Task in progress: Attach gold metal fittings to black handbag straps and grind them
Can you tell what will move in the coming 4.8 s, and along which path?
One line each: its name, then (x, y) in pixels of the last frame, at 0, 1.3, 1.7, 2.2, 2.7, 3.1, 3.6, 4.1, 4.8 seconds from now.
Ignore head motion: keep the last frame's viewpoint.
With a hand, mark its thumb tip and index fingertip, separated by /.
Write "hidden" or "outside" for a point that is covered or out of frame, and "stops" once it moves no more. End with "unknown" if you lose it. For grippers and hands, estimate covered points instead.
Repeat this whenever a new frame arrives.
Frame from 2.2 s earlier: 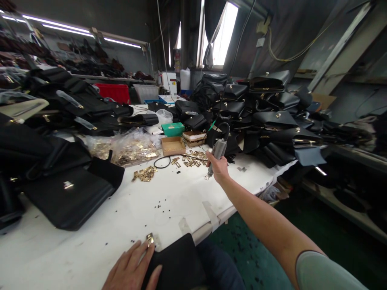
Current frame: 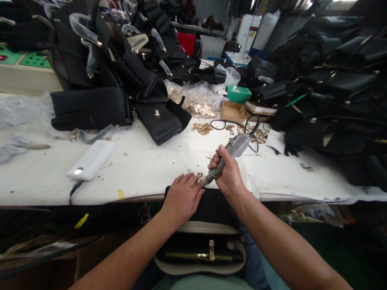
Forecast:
gray corded rotary tool: (230, 156) (222, 146) (210, 145) (208, 146) (238, 159) (234, 160) stops
right hand: (221, 146)/(220, 155) (206, 144)/(207, 149) (195, 150)/(196, 154) (191, 152)/(196, 157) (222, 154)/(222, 165) (216, 158)/(218, 167) (216, 157)/(218, 166) (217, 156)/(218, 167) (219, 156)/(220, 166)

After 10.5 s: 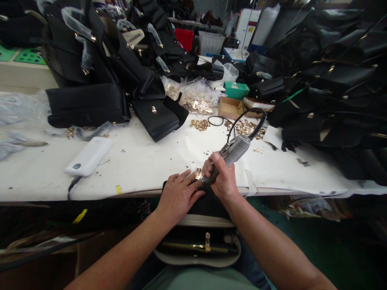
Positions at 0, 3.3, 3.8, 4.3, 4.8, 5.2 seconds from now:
gray corded rotary tool: (229, 156) (236, 161) stops
black handbag with gold clasp: (158, 117) (158, 117) (151, 118) (208, 192) (210, 212) (209, 220)
left hand: (202, 192)/(204, 182) (178, 171)/(179, 178) (175, 173)/(177, 179) (155, 235)/(163, 229) (183, 183)/(178, 167) (199, 177)/(199, 172)
right hand: (213, 154)/(214, 164) (181, 123)/(182, 114) (173, 106)/(173, 109) (254, 142)/(242, 134) (234, 181)/(227, 174) (232, 188)/(221, 183)

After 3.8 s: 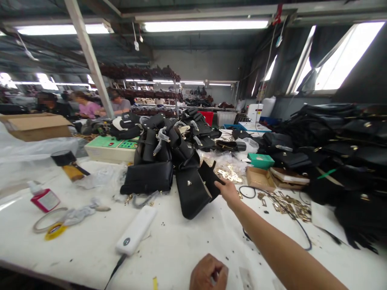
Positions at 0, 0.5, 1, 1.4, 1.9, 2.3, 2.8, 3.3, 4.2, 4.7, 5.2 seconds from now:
black handbag with gold clasp: (195, 189) outside outside outside outside outside outside outside outside outside outside
small gold metal fitting: hidden hidden hidden hidden hidden hidden hidden hidden (244, 199) (245, 258) (246, 265)
left hand: (221, 266)/(223, 278) outside outside/(235, 265) (259, 286)/(256, 275) outside outside (247, 282)/outside (240, 272)/(234, 289) (240, 269)/(239, 279) (244, 274)/(246, 274) (248, 272)/(243, 257)
right hand: (215, 182)/(214, 182) (327, 260)/(303, 238) outside/(294, 288) outside outside outside outside (241, 204)/(239, 197) (246, 200)/(242, 202) (250, 255)/(244, 250) (254, 272)/(246, 273)

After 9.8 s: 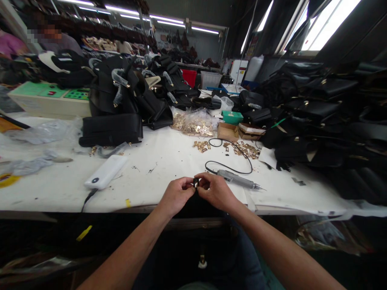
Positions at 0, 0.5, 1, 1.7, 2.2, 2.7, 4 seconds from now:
black handbag with gold clasp: (203, 230) (203, 230) (202, 230) (202, 228) (203, 229) (205, 262) (204, 243)
small gold metal fitting: (196, 183) (196, 182) (196, 184) (197, 182) (197, 183) (208, 229) (198, 194)
left hand: (196, 189)/(199, 183) (195, 189)/(199, 183) (196, 189)/(199, 183) (197, 185)/(200, 185) (197, 186)/(200, 186) (207, 246)/(212, 235) (196, 202)/(195, 204)
right hand: (201, 189)/(193, 181) (199, 188)/(192, 180) (202, 188)/(192, 180) (201, 185)/(193, 181) (201, 186)/(195, 187) (212, 225)/(207, 227) (200, 192)/(198, 193)

